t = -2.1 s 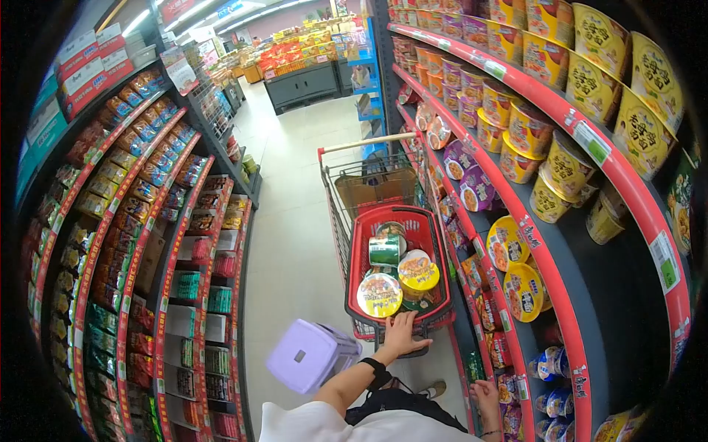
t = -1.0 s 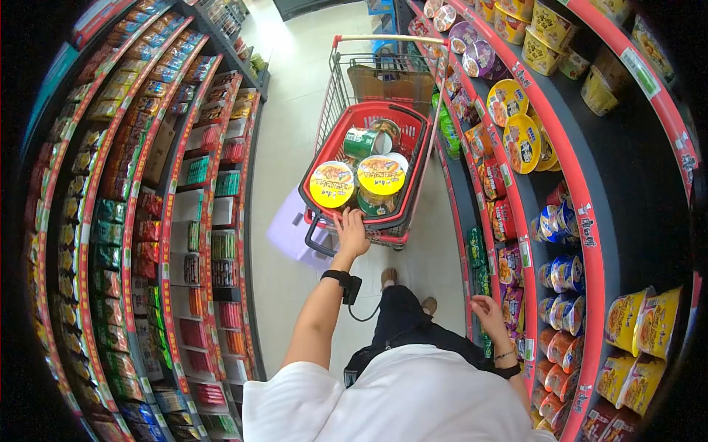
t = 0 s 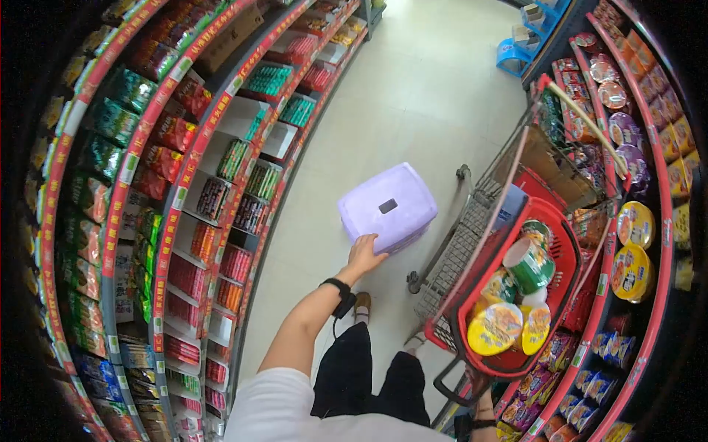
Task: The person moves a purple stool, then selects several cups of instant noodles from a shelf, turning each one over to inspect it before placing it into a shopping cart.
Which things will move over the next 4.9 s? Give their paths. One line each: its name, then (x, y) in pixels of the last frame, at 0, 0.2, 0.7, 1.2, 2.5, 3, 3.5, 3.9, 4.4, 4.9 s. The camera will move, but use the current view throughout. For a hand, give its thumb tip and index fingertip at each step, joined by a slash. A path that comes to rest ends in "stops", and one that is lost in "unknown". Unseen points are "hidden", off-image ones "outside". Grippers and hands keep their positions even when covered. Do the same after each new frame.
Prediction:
purple plastic stool: (387, 209) (388, 207) (348, 219) (273, 243) (307, 312) stops
shopping cart with red basket: (520, 243) (506, 243) (485, 233) (474, 228) (518, 323) (492, 284) (489, 272) (498, 276) (518, 299) (506, 292)
left hand: (385, 251)/(377, 236) (396, 248)/(389, 214) (365, 257)/(360, 221) (297, 276)/(280, 245) (471, 412)/(474, 400) (494, 334)/(507, 323) (496, 340)/(506, 330) (522, 345)/(530, 328) (543, 384)/(560, 359) (594, 414)/(606, 378)
right hand: (487, 368)/(478, 359) (485, 342)/(477, 338) (473, 301)/(466, 303) (464, 282)/(457, 286) (496, 433)/(490, 431) outside unknown

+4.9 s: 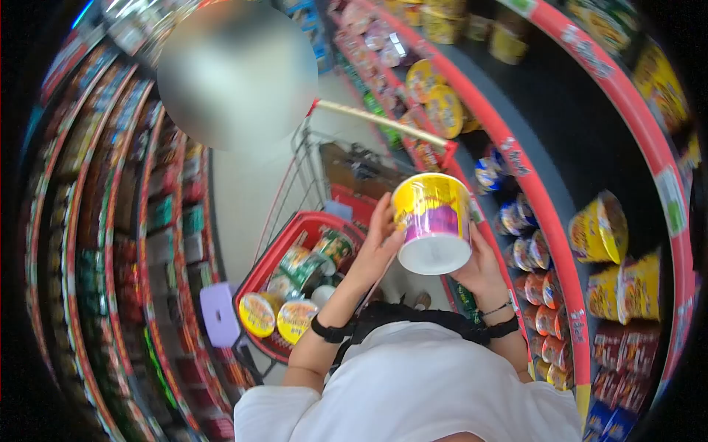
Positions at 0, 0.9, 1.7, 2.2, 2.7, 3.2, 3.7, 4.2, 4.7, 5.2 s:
yellow instant noodle cup: (433, 222) (347, 261) stops
yellow instant noodle cup: (598, 230) (598, 230) (588, 201) (424, 192) (316, 231) (308, 228) (317, 228) stops
yellow instant noodle cup: (642, 287) (642, 287) (642, 287) (642, 287) (642, 287) (642, 287) (642, 287) (642, 290) (600, 231) (411, 230)
left hand: (402, 230)/(387, 194) (381, 233)/(372, 216) (512, 243)/(515, 204) (374, 209)/(376, 197) (333, 257)/(300, 230) (326, 237)/(284, 229) (489, 224)/(477, 177) (547, 295)/(565, 253) (539, 274)/(540, 211) (408, 254)/(372, 214)
right hand: (472, 223)/(446, 216) (461, 230)/(467, 215) (598, 247)/(613, 244) (468, 204)/(459, 196) (343, 239)/(336, 226) (419, 232)/(415, 223) (604, 297)/(622, 300) (643, 297)/(661, 314) (591, 277)/(628, 267) (441, 227)/(445, 204)

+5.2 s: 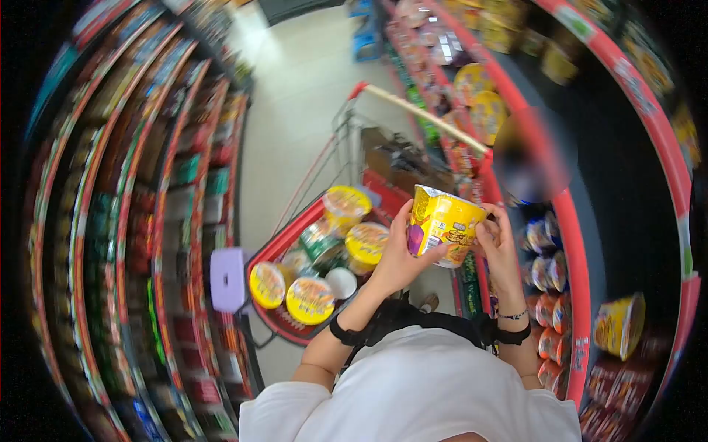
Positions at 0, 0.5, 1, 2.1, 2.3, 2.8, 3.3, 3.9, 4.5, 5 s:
yellow instant noodle cup: (445, 225) (336, 258) (336, 268) stops
yellow instant noodle cup: (619, 326) (619, 326) (619, 326) (619, 326) (626, 328) (629, 316) (624, 289) (559, 266) (528, 255) (525, 251)
left hand: (439, 249)/(410, 202) (340, 286)/(308, 253) (326, 298)/(308, 270) (471, 321)/(482, 296) (523, 355)/(541, 332) (552, 360)/(568, 338) (543, 344)/(561, 319) (543, 313)/(534, 241) (513, 300)/(501, 233) (513, 301)/(506, 233)
right hand: (475, 227)/(482, 207) (358, 270)/(353, 255) (360, 272)/(354, 261) (584, 326)/(598, 322) (607, 350)/(627, 348) (609, 332)/(630, 332) (614, 315)/(625, 321) (592, 294)/(592, 270) (565, 267)/(559, 244) (560, 261)/(564, 240)

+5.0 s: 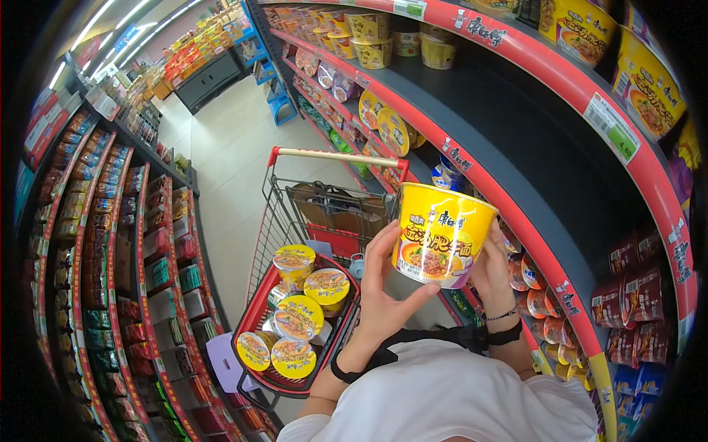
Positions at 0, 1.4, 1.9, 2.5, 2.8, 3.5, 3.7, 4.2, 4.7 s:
yellow instant noodle cup: (442, 235) (272, 283) (251, 307) (259, 313) (249, 309) hidden hidden hidden (251, 315)
dark red instant noodle cup: (644, 298) (644, 298) (644, 298) (644, 298) (644, 298) (644, 298) (644, 298) (642, 300) (594, 261)
left hand: (434, 285)/(397, 229) (279, 316)/(239, 295) (264, 321)/(238, 318) (249, 320)/(240, 324) (259, 306)/(233, 306) (508, 283)/(512, 248) (572, 307)/(590, 272) (630, 313)/(651, 250) (577, 303)/(568, 223)
right hand: (481, 228)/(478, 206) (293, 267)/(283, 252) (258, 296)/(253, 289) (283, 290)/(280, 288) (318, 274)/(313, 272) (538, 282)/(541, 272) (600, 323)/(614, 317) (634, 333)/(656, 329) (601, 313)/(626, 285)

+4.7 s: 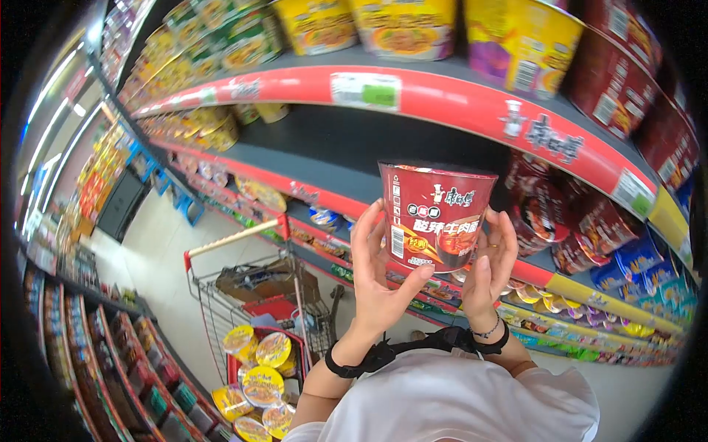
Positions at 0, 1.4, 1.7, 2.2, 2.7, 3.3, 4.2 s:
shopping cart with red basket: (260, 326) (260, 326) (260, 326) (260, 326) (260, 326) (233, 345) (272, 365)
dark red instant noodle cup: (436, 217) (253, 320) (259, 309) (281, 305) (291, 310) stops
left hand: (432, 268)/(373, 205) (269, 332)/(222, 325) (268, 321)/(241, 315) (286, 307)/(263, 304) (297, 313)/(285, 317) (311, 337)/(302, 331) (316, 381)/(294, 379)
right hand: (481, 258)/(502, 212) (282, 321)/(274, 304) (285, 315)/(277, 296) (302, 311)/(294, 294) (326, 309)/(324, 299) (361, 319)/(357, 311) (446, 360)/(443, 353)

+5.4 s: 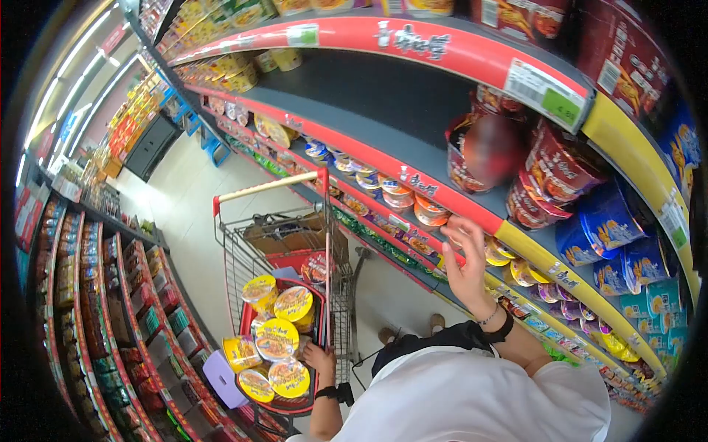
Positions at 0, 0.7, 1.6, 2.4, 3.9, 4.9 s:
shopping cart with red basket: (283, 287) (297, 299) stops
dark red instant noodle cup: (473, 156) (481, 149) (344, 277) (333, 280) (375, 258) (324, 269)
left hand: (332, 349)/(308, 341) (380, 342)/(361, 325) (298, 308)/(329, 281) (289, 310)/(328, 276) (372, 284)/(336, 254) (315, 274)/(313, 267)
right hand: (447, 244)/(445, 227) (476, 183)/(481, 163) (394, 272)/(387, 238) (388, 285)/(375, 268) (385, 269)/(385, 235) (426, 231)/(424, 218)

